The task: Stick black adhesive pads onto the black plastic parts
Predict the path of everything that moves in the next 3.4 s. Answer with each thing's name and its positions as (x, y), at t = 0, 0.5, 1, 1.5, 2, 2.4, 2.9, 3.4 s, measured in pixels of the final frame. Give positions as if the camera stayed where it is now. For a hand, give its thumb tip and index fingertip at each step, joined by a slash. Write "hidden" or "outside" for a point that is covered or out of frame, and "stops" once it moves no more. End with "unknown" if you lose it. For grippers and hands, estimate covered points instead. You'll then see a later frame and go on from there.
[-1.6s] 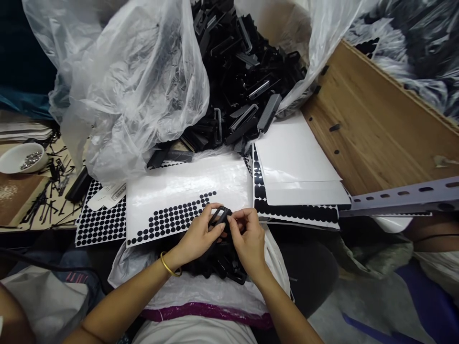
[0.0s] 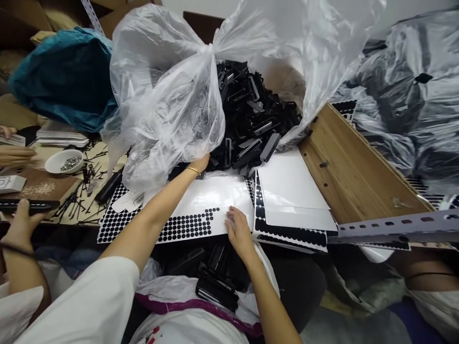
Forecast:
black plastic part: hidden (205, 194) (223, 217) (225, 222) (242, 229) (239, 229) (232, 236) (230, 241)
left hand: (211, 153)/(214, 148) (204, 190)/(205, 196) (223, 214)/(224, 215) (227, 220)/(226, 223) (243, 221)/(244, 228) (241, 220)/(241, 227) (235, 224)/(236, 223) (236, 229)/(237, 221)
right hand: (228, 219)/(225, 214) (220, 207)/(219, 210) (229, 213)/(228, 218) (233, 223)/(233, 225) (260, 236)/(254, 239) (256, 234)/(252, 240) (248, 224)/(249, 230) (243, 223)/(245, 230)

